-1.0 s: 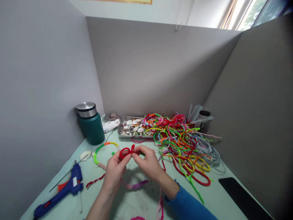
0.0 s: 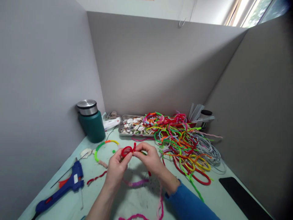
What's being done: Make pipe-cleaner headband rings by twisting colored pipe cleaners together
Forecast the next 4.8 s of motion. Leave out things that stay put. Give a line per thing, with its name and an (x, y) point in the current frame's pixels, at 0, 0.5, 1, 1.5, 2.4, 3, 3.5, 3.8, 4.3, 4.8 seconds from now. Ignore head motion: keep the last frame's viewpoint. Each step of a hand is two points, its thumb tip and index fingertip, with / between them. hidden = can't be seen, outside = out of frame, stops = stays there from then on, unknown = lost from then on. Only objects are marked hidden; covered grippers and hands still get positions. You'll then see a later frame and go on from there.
multicolored pipe-cleaner headband with red loops: (132, 151) (134, 153) (134, 154) (134, 153) (135, 156) (138, 158) (132, 159) (131, 159) (138, 158) (138, 155)
left hand: (134, 153)/(131, 152) (137, 156)/(135, 154) (138, 155)/(138, 157) (138, 155)/(138, 156) (138, 157)/(138, 163) (136, 156)/(138, 163) (139, 163)/(139, 168) (140, 162)/(139, 170) (140, 159)/(137, 156) (137, 155)/(134, 156)
right hand: (134, 152)/(135, 154) (138, 152)/(137, 143) (138, 150)/(140, 154) (138, 150)/(138, 151) (139, 155)/(137, 156) (139, 151)/(140, 154) (135, 157)/(135, 160) (134, 156)/(133, 158) (139, 152)/(140, 155) (139, 157)/(140, 155)

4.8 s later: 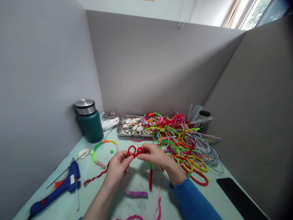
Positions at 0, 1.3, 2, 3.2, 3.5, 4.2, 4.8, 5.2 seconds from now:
left hand: (135, 155)/(132, 157) (133, 154)/(131, 155) (133, 154)/(131, 155) (128, 151)/(129, 148) (128, 151)/(129, 148) (133, 154)/(134, 158) (132, 153)/(132, 159) (136, 155)/(134, 159)
right hand: (137, 157)/(138, 155) (135, 154)/(136, 154) (134, 154)/(133, 154) (133, 156)/(135, 156) (133, 156)/(134, 156) (138, 150)/(135, 152) (140, 148)/(137, 145) (137, 149)/(137, 151)

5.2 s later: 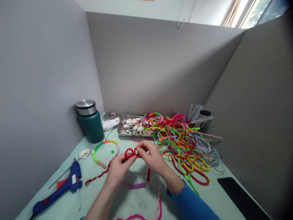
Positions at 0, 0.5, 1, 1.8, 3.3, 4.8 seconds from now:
multicolored pipe-cleaner headband with red loops: (135, 155) (130, 155) (126, 159) (134, 154) (132, 155) (135, 157)
left hand: (137, 155)/(135, 159) (135, 156)/(133, 163) (132, 161)/(130, 166) (135, 154)/(131, 163) (128, 149)/(129, 152) (135, 154)/(134, 164)
right hand: (138, 149)/(138, 151) (134, 153)/(129, 149) (129, 155)/(126, 156) (138, 147)/(138, 151) (134, 155)/(134, 156) (139, 152)/(137, 153)

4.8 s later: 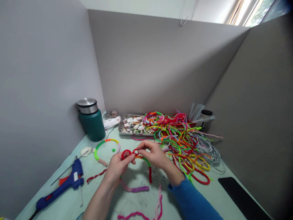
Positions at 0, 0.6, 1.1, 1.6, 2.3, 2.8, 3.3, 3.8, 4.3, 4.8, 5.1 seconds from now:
multicolored pipe-cleaner headband with red loops: (135, 155) (136, 156) (136, 156) (137, 159) (133, 149) (133, 150) (135, 147) (130, 145) (128, 149) stops
left hand: (136, 153)/(135, 162) (137, 155)/(135, 163) (136, 154)/(135, 163) (138, 156)/(136, 166) (133, 151)/(132, 153) (133, 151)/(131, 151) (128, 146)/(132, 151) (123, 145)/(125, 149) (127, 150)/(127, 153) (128, 149)/(126, 149) (129, 149)/(126, 152)
right hand: (139, 151)/(138, 151) (139, 151)/(137, 154) (138, 150)/(136, 152) (138, 152)/(139, 154) (136, 153)/(136, 152) (135, 151)/(133, 149) (137, 147)/(139, 151) (138, 148)/(139, 150) (136, 152)/(138, 155) (135, 153)/(137, 155) (134, 155)/(136, 157)

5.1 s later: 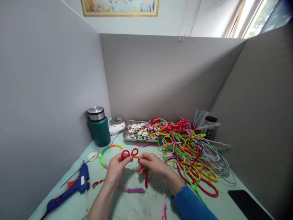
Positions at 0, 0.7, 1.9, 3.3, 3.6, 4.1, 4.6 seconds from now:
right hand: (138, 161)/(140, 163) (140, 160)/(142, 162) (144, 158)/(144, 164) stops

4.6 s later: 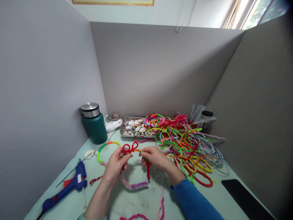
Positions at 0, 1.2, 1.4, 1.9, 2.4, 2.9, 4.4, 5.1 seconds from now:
left hand: (132, 153)/(129, 152) (133, 153)/(131, 155) (133, 153)/(131, 158) (133, 154)/(130, 157) (130, 150)/(131, 154) (128, 149)/(129, 153) (132, 152)/(131, 152) (132, 153)/(132, 153)
right hand: (141, 155)/(140, 159) (136, 154)/(138, 156) (136, 156)/(137, 158) (135, 158)/(136, 160) (140, 148)/(141, 151) (139, 152)/(139, 155) (136, 153)/(137, 152) (135, 153)/(136, 154)

